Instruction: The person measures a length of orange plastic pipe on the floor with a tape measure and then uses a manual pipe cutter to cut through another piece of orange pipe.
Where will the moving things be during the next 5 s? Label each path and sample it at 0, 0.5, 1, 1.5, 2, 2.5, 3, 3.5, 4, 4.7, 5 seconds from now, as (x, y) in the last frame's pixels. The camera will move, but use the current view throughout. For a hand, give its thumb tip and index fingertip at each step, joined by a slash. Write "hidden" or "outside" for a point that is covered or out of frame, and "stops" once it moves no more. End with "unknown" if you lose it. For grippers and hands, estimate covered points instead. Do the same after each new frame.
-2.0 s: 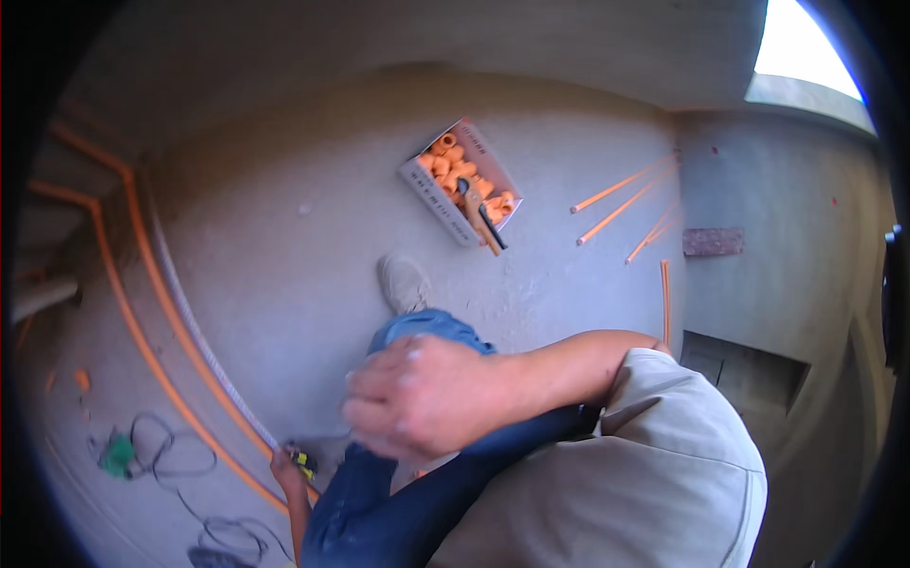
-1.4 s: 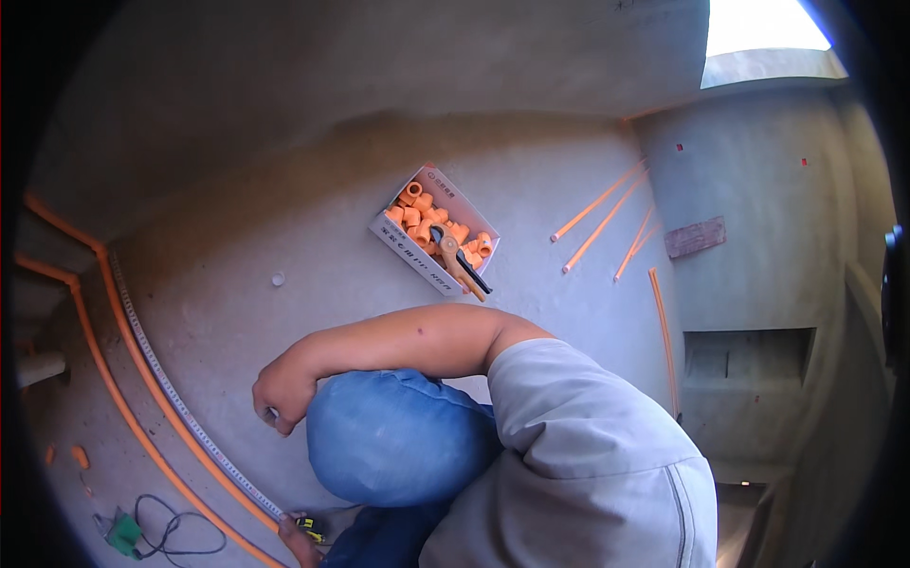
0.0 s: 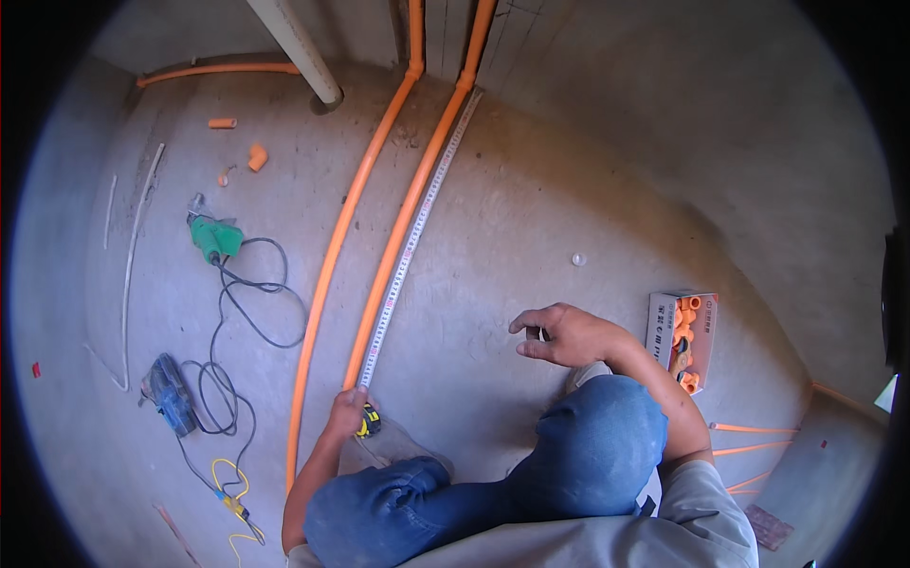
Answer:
right hand: (522, 348)/(517, 329) (519, 352)/(514, 333) (515, 353)/(510, 333) (512, 354)/(507, 335) (497, 353)/(492, 328) (490, 343)/(486, 319) stops

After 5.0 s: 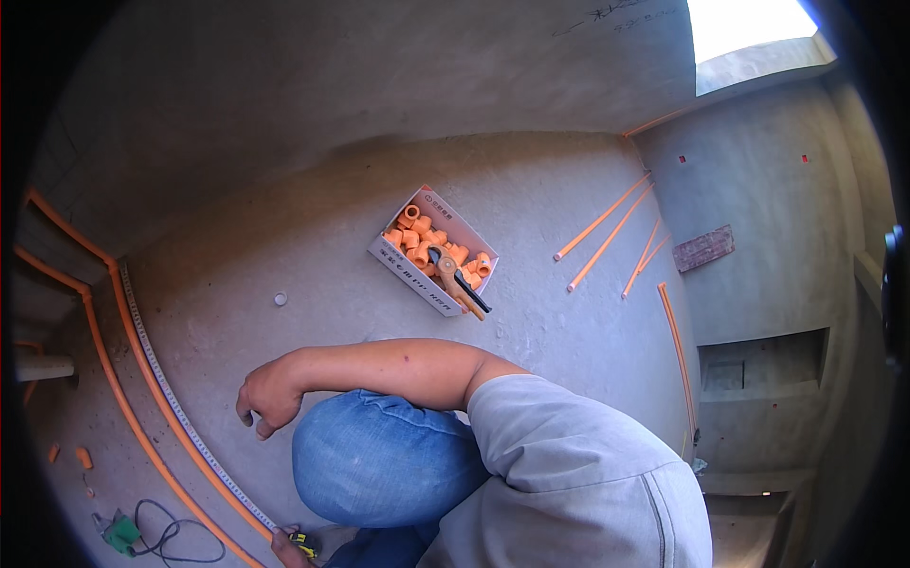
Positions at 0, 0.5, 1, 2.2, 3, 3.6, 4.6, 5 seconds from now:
yellow and black tape measure: (301, 544) (302, 543) hidden (316, 538) (336, 548) (187, 537) (291, 431) (292, 432)
right hand: (265, 436)/(252, 418) (266, 435)/(253, 417) (266, 436)/(254, 417) (273, 429)/(260, 414) (270, 434)/(259, 418) (273, 481)/(239, 436) (276, 548)/(254, 528) (285, 557)/(250, 538)

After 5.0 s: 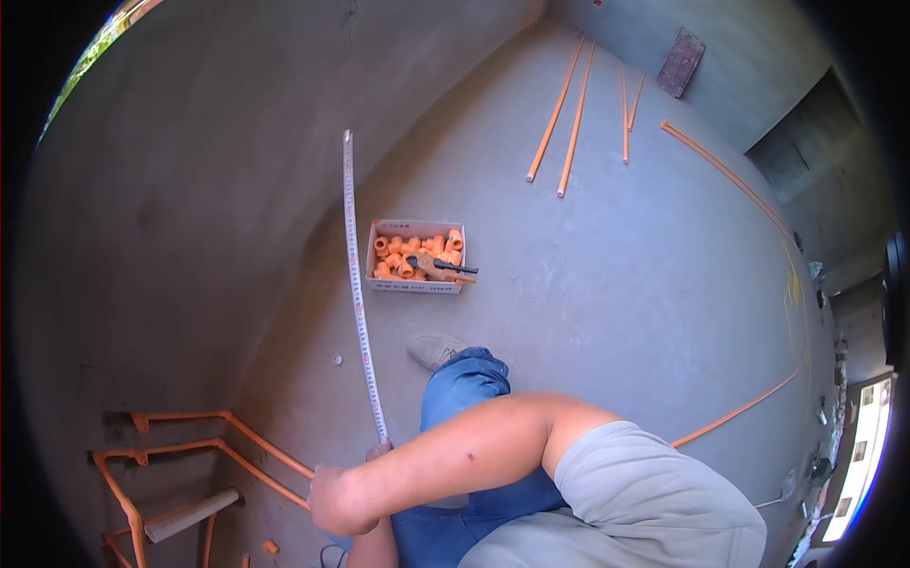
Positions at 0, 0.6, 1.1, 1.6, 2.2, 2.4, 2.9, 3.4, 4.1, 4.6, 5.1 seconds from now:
yellow and black tape measure: (384, 437) (398, 459) (392, 429) (389, 415) (390, 433) (400, 457) (399, 458) (402, 460) (384, 436) (385, 436) (390, 431)
left hand: (383, 432)/(397, 446) (383, 438)/(398, 452) (389, 443)/(398, 441) (387, 430)/(395, 429) (389, 442)/(398, 451) (384, 435)/(398, 447) (382, 438)/(397, 450) (382, 439)/(398, 451) (394, 443)/(399, 442) (397, 442)/(401, 439) (405, 440)/(404, 437)
right hand: (367, 506)/(349, 504) (358, 516)/(353, 511) (385, 512)/(370, 511) (376, 516)/(367, 506) (380, 508)/(380, 504) (370, 504)/(375, 496) (367, 517)/(366, 515) (373, 514)/(375, 513) (385, 525)/(367, 517) (380, 521)/(360, 515) (376, 524)/(360, 516)

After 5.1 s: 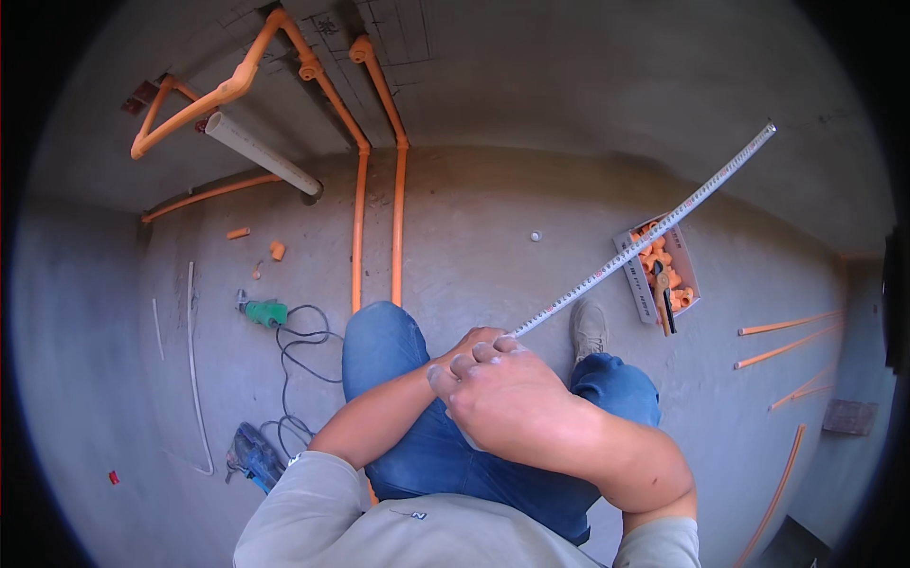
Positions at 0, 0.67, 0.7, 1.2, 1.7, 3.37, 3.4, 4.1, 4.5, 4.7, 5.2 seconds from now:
left hand: (519, 355)/(513, 349) (523, 333)/(511, 355) (524, 333)/(511, 356) (517, 351)/(511, 351) (515, 348)/(508, 350) (511, 336)/(505, 353) stops

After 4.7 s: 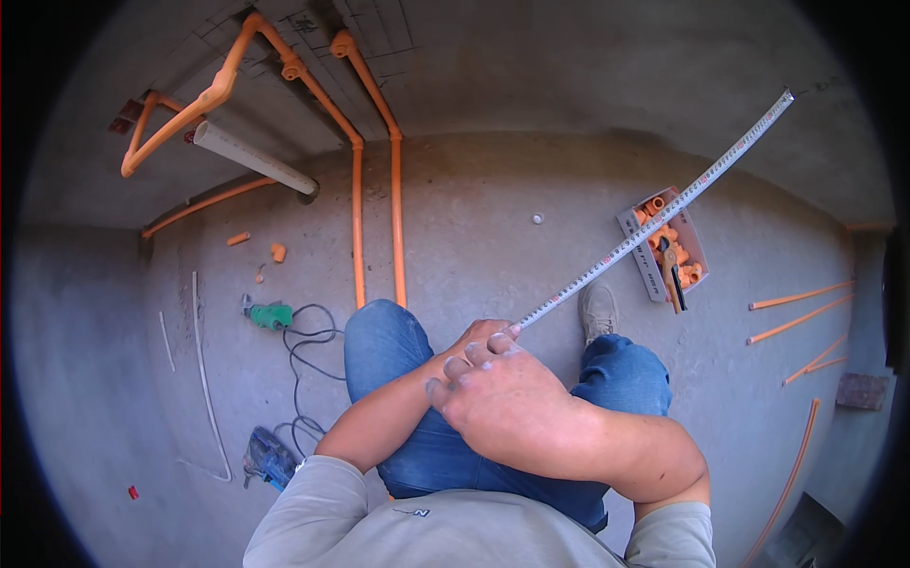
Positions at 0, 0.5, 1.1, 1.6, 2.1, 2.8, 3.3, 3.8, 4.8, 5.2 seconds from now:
yellow and black tape measure: (522, 324) (521, 325) (498, 361) (487, 360) (487, 360) (522, 328) (472, 371) (475, 380) (380, 407) (438, 420)
left hand: (521, 322)/(512, 344) (521, 322)/(513, 343) (513, 323)/(507, 343) (506, 319)/(502, 340) (506, 318)/(499, 340) (523, 322)/(514, 342) (483, 329)/(481, 351) (480, 342)/(480, 364) (388, 373)/(388, 388) (424, 390)/(436, 402)
right hand: (468, 405)/(461, 384) (463, 401)/(455, 373) (454, 406)/(451, 385) (436, 391)/(431, 372) (429, 386)/(426, 373) (510, 409)/(496, 377) (722, 247)/(722, 276) (582, 300)/(585, 314) (559, 299)/(566, 306) (484, 294)/(486, 287)

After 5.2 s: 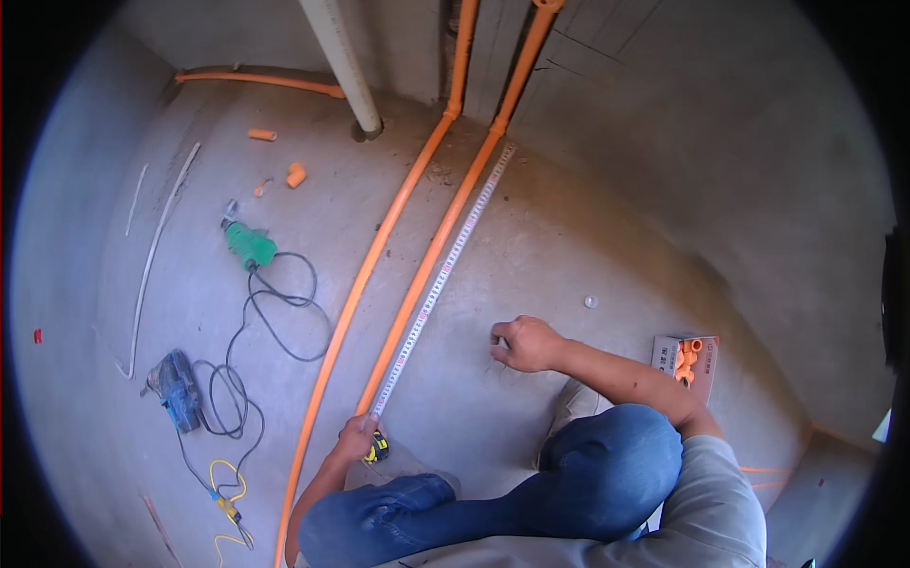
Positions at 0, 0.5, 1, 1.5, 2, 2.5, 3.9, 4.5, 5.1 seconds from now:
yellow and black tape measure: (374, 447) (380, 422) (382, 422) (384, 421) (380, 420) (368, 418) (390, 419) (386, 422) (390, 382)
orange and black pipe cutter: (682, 385) (682, 385) (682, 385) (682, 385) (682, 385) (682, 385) (546, 314) (505, 331) (509, 311)
left hand: (375, 409)/(380, 426) (381, 383)/(385, 402) (381, 383)/(386, 402) (382, 382)/(387, 402) (378, 380)/(385, 398) (371, 379)/(374, 397) (388, 377)/(393, 398) stops
right hand: (499, 352)/(503, 344) (491, 365)/(493, 356) (493, 364)/(495, 357) (495, 365)/(497, 357) (543, 340)/(544, 330) (713, 390)/(722, 383) (549, 332)/(562, 335) (527, 354)/(525, 334) (519, 335)/(523, 299)

